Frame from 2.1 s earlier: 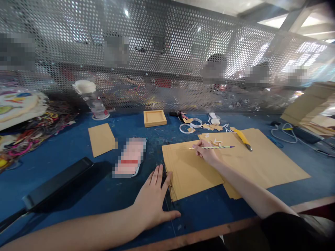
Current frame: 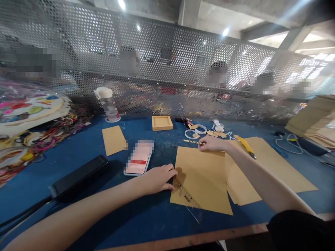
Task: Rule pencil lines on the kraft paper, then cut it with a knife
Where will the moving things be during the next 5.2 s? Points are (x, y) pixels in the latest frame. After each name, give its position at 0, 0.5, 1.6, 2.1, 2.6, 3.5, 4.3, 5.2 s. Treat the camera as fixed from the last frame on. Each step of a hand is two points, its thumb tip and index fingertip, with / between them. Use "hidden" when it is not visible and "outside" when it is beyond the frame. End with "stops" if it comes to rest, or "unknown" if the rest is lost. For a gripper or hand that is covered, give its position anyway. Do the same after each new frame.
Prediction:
patterned yellow-green pencil: (194, 142) (211, 152) (216, 152) (200, 141) (187, 145) stops
clear plastic ruler: (186, 197) (184, 177) (185, 164) (185, 163) (185, 159) stops
kraft paper sheet: (202, 178) (207, 193) (197, 189) stops
left hand: (174, 189)/(176, 178) (176, 184)/(174, 175) (188, 191)/(178, 166) (185, 190)/(178, 167) (183, 188)/(178, 166) stops
right hand: (203, 150)/(202, 151) (214, 163)/(214, 163) (217, 162)/(214, 152) (185, 134)/(189, 142) (168, 143)/(172, 150) (164, 148)/(172, 150) (167, 152)/(173, 153) (168, 154)/(174, 155)

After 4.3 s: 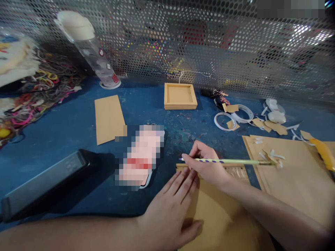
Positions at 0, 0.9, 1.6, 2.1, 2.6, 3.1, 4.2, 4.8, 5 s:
patterned yellow-green pencil: (227, 161) (221, 157) (223, 164) (223, 156) (226, 158) (224, 154) (227, 153) (224, 151) (225, 151)
right hand: (183, 155)/(193, 159) (185, 157)/(196, 163) (182, 157)/(188, 156) (180, 156)/(191, 159) (184, 156)/(194, 160) (187, 160)/(196, 163) (189, 159)/(198, 162) stops

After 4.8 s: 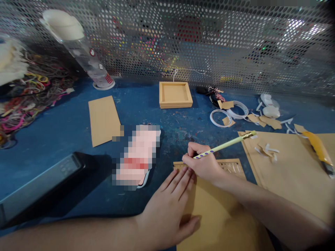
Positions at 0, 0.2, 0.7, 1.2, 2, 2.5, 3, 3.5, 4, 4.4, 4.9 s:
patterned yellow-green pencil: (220, 147) (220, 147) (220, 143) (220, 143) (217, 135) (216, 133) (213, 137) (213, 138) (213, 137) (230, 213) (224, 204)
clear plastic ruler: (208, 168) (208, 168) (208, 168) (208, 175) (209, 188) (212, 209) (215, 223) (215, 224) (215, 223) (217, 225) (216, 221)
right hand: (187, 158)/(196, 159) (187, 157)/(196, 159) (189, 154)/(199, 157) (189, 155)/(199, 157) (188, 144)/(200, 147) (190, 139)/(200, 142) (191, 139)/(202, 141) (191, 139)/(202, 142) (191, 138)/(202, 141) (179, 209)/(191, 214) (181, 205)/(193, 214)

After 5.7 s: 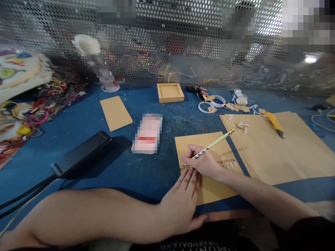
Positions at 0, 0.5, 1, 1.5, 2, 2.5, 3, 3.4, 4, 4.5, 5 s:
patterned yellow-green pencil: (209, 147) (208, 148) (209, 149) (212, 149) (212, 150) (212, 149) (213, 147) (213, 146) (214, 144) (214, 144) (225, 143)
right hand: (184, 158)/(193, 160) (185, 160)/(193, 161) (185, 161)/(193, 161) (187, 160)/(194, 161) (189, 161)/(196, 161) (189, 161)/(196, 161) (192, 159)/(199, 159) (191, 159)/(198, 159) (194, 157)/(201, 158) (193, 157)/(201, 158) (195, 146)/(201, 151)

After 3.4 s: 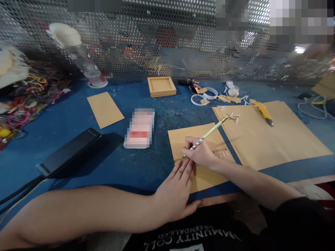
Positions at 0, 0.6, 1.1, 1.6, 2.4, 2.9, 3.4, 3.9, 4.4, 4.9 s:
patterned yellow-green pencil: (205, 137) (206, 135) (206, 134) (216, 132) (202, 133) (193, 115) (215, 121) (213, 145) (213, 146) (207, 145)
kraft paper sheet: (203, 156) (203, 156) (203, 156) (203, 156) (205, 155) (200, 134) (196, 136) stops
right hand: (185, 150)/(191, 150) (187, 148)/(194, 149) (187, 148)/(194, 149) (187, 137)/(194, 141) (195, 116)/(197, 119) (192, 104)/(194, 106) (186, 124)/(184, 135) (178, 148)/(178, 153) (178, 149)/(178, 154) (180, 154)/(189, 155)

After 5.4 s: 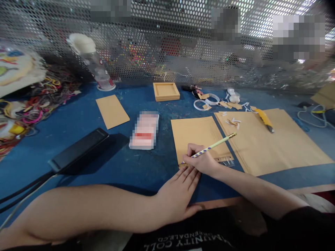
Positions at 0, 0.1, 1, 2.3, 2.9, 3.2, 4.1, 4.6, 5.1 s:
patterned yellow-green pencil: (209, 148) (209, 148) (209, 148) (212, 144) (210, 144) (211, 144) (212, 141) (218, 138) (253, 149)
clear plastic ruler: (207, 165) (207, 165) (207, 165) (206, 165) hidden hidden (207, 166) (205, 166) (212, 174)
left hand: (204, 209)/(200, 174) (204, 219)/(200, 174) (200, 213)/(200, 173) (199, 213)/(200, 174) unknown
right hand: (185, 157)/(192, 158) (184, 157)/(192, 158) (186, 157)/(192, 158) (191, 155)/(198, 156) (190, 155)/(197, 155) (191, 154)/(198, 155) (192, 153)/(199, 154) (195, 143)/(203, 146) (224, 135)/(227, 138)

